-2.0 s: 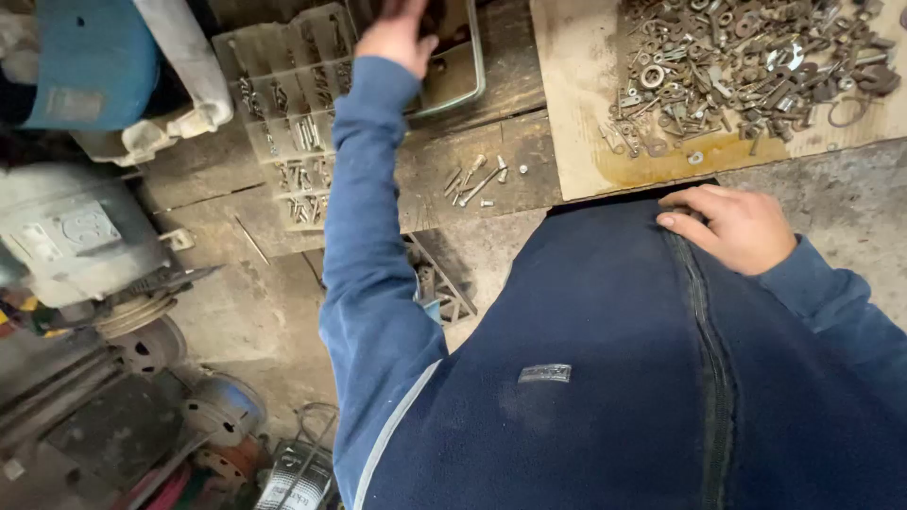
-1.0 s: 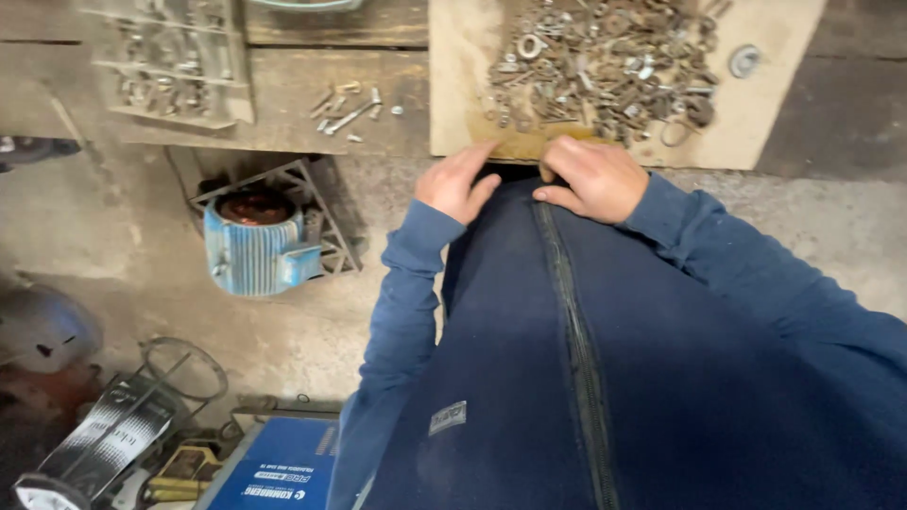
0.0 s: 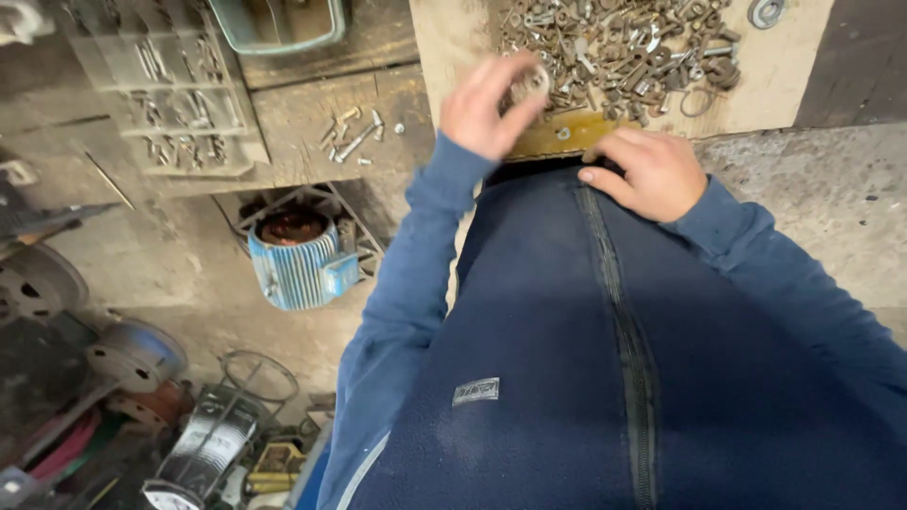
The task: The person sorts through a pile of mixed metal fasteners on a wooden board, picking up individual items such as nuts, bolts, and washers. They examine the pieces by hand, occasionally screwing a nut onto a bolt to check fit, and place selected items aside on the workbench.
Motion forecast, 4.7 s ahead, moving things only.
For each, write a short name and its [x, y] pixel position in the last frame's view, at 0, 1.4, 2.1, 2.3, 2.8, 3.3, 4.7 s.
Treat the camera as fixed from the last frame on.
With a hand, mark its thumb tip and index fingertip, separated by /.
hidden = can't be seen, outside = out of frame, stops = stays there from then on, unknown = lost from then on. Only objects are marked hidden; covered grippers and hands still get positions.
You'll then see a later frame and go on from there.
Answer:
thick silver ring: [530, 84] [586, 166] [591, 160] [588, 149] hidden hidden hidden
left hand: [542, 91]/[533, 62] [593, 189]/[595, 142] [600, 181]/[600, 135] [589, 168]/[597, 118] [516, 173]/[517, 141] [494, 141]/[507, 129] [561, 136]/[563, 114]
right hand: [585, 172]/[600, 154] [601, 155]/[594, 169] [601, 156]/[593, 161] [590, 150]/[590, 144] unknown

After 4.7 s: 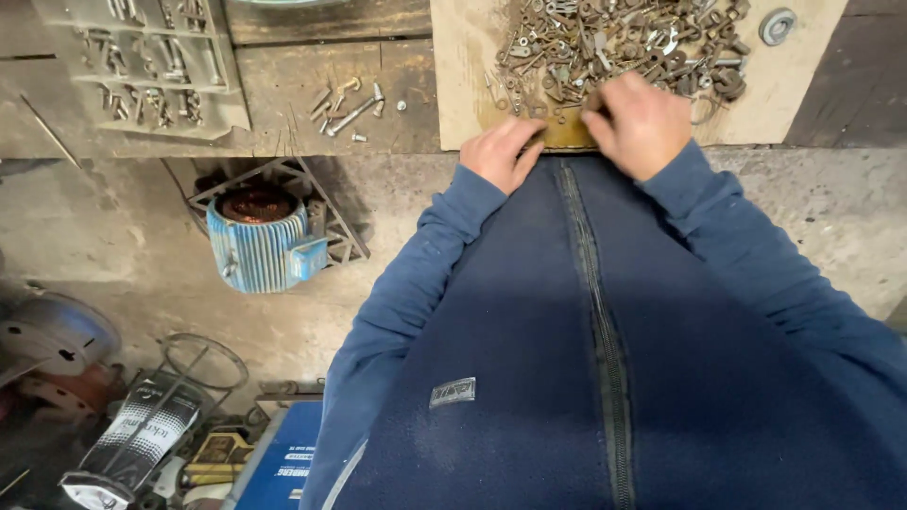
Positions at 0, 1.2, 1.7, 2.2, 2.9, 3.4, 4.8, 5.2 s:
small silver washer: hidden hidden hidden hidden [777, 85] hidden [725, 48] [725, 48]
left hand: [538, 143]/[541, 122] [537, 119]/[551, 108] [560, 115]/[568, 71] [589, 118]/[609, 73] [702, 146]/[760, 72] [679, 114]/[709, 72] [562, 145]/[589, 86] [632, 128]/[687, 103]
right hand: [593, 108]/[606, 102] [609, 119]/[614, 110] [680, 88]/[680, 78] [713, 56]/[717, 35] [842, 90]/[851, 76] [836, 63]/[840, 48] [606, 129]/[631, 119] [665, 143]/[683, 137]

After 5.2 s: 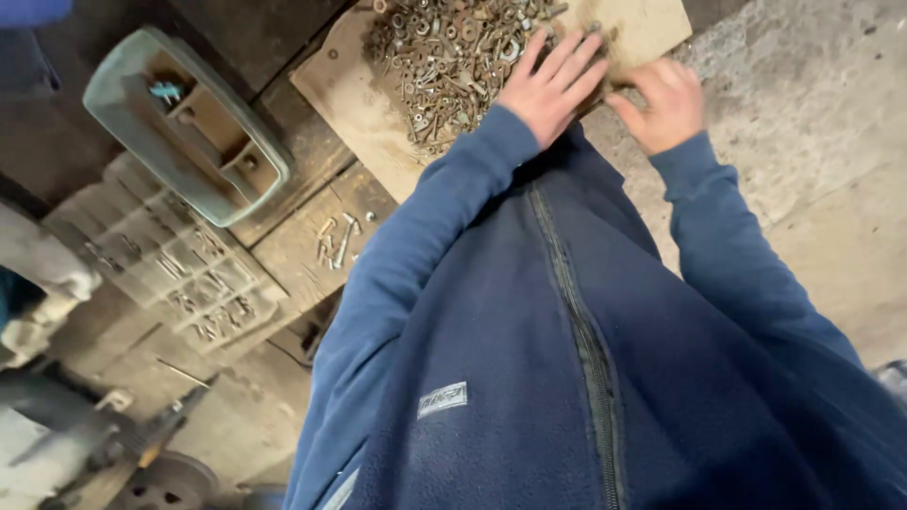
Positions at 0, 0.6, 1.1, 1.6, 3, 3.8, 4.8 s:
large silver washer: outside outside outside outside outside [660, 19] hidden
small silver washer: outside outside outside [639, 13] outside hidden hidden
left hand: [578, 101]/[602, 55] [574, 76]/[584, 51] [613, 107]/[606, 42] [658, 24]/outside [597, 145]/[597, 116] [636, 115]/[640, 85] outside
right hand: [611, 94]/[622, 79] [633, 44]/[652, 20] [636, 58]/[622, 22] outside outside [653, 45]/[658, 10] outside

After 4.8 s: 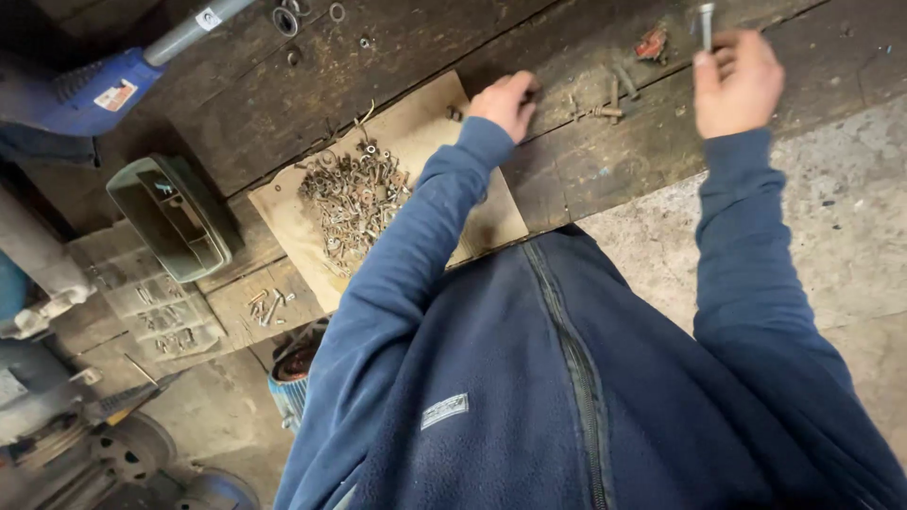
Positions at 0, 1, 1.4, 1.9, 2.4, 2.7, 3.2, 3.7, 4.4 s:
large silver washer: hidden [444, 199] [444, 199] [444, 199] [444, 199] [444, 199] [444, 199] [444, 199] [378, 264]
bunch of rusty bolts: [612, 96] [566, 83] [525, 95] hidden hidden hidden [441, 219] hidden hidden
left hand: [529, 108]/[531, 89] [485, 206]/[492, 194] [468, 214]/[475, 202] [462, 232]/[467, 220] [396, 347]/[394, 339] [392, 348]/[391, 338] [405, 337]/[409, 323] [353, 280]/[351, 263] [325, 261]/[360, 226]
right hand: [710, 59]/[719, 45] [545, 86]/[560, 37] [502, 113]/[499, 60] [484, 82]/[486, 49] [316, 305]/[302, 289] [313, 294]/[294, 278] [454, 215]/[457, 186] [442, 245]/[434, 221] [378, 273]/[372, 253]

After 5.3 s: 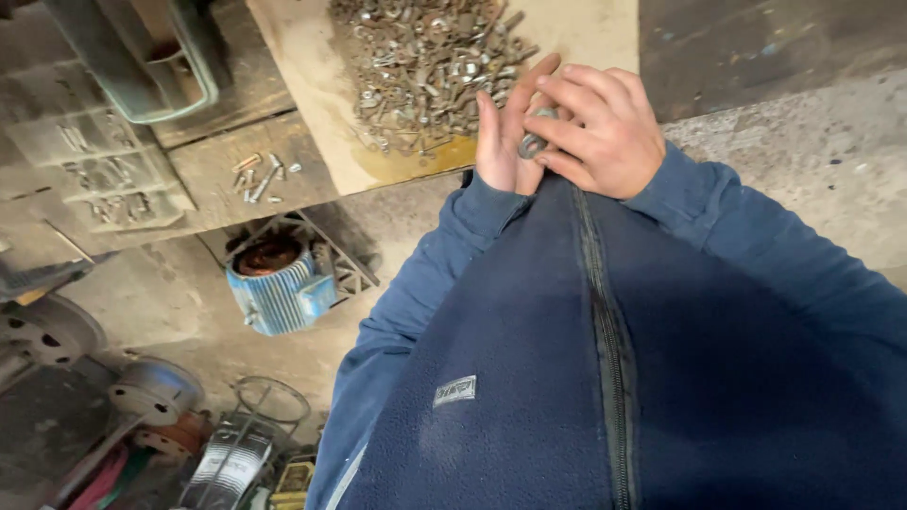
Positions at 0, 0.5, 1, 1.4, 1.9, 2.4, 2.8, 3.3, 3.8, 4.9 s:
large silver washer: [534, 137] [669, 95] [780, 59] [783, 38] [729, 47] stops
small silver washer: outside outside outside hidden hidden hidden [870, 32] outside [847, 23] [847, 23]
left hand: [480, 95]/[552, 61] [638, 85]/[653, 62] [719, 46]/[713, 15] outside outside [786, 38]/[783, 31] [818, 57]/[846, 15] [568, 10]/outside [534, 0]/outside [476, 136]/[486, 133]
right hand: [538, 154]/[529, 120] [660, 133]/[660, 96] [761, 84]/[780, 35] [791, 63]/[822, 5] [807, 62]/[825, 26] [823, 58]/[858, 4] [828, 62]/[849, 39] [882, 30]/outside [847, 55]/[866, 22] [519, 147]/[516, 127]

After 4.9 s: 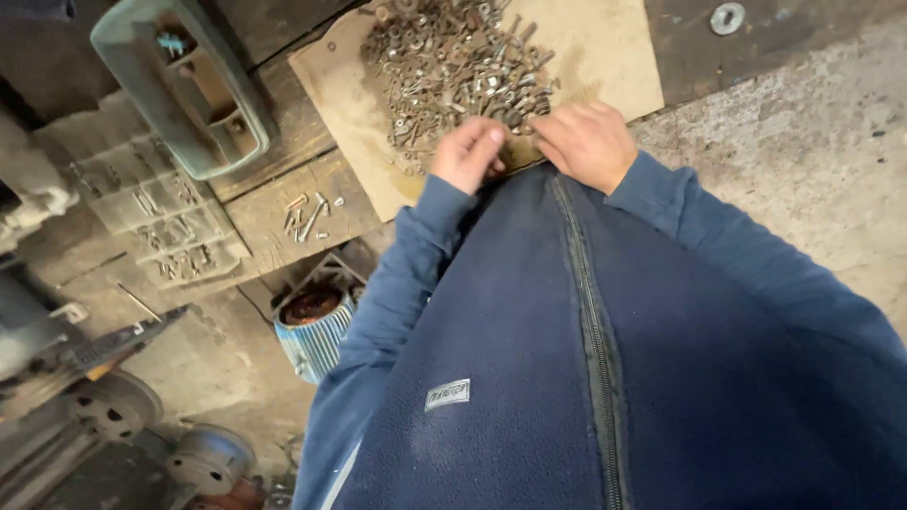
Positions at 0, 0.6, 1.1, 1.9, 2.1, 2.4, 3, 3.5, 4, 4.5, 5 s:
rusty washer: hidden hidden [525, 138] [832, 20] outside outside outside stops
rusty bolt with stacked washers and nuts: hidden hidden hidden hidden [568, 105] [568, 105] [568, 105] [568, 105] [536, 115] [519, 164] [514, 162]
left hand: [497, 133]/[506, 131] [500, 150]/[518, 140] [519, 150]/[533, 136] [560, 153]/[574, 138] [585, 154]/[593, 142] [600, 152]/[605, 141] [501, 138]/[502, 120] [436, 196]/[436, 181] [534, 133]/[538, 110] [517, 150]/[524, 127] [521, 173]/[518, 143]
right hand: [540, 138]/[535, 118] [532, 124]/[538, 116] [538, 142]/[533, 128] [655, 92]/[664, 73] outside outside [705, 101]/[704, 92] [700, 115]/[701, 95] [559, 118]/[557, 68] [534, 174]/[520, 131] [568, 120]/[561, 146]

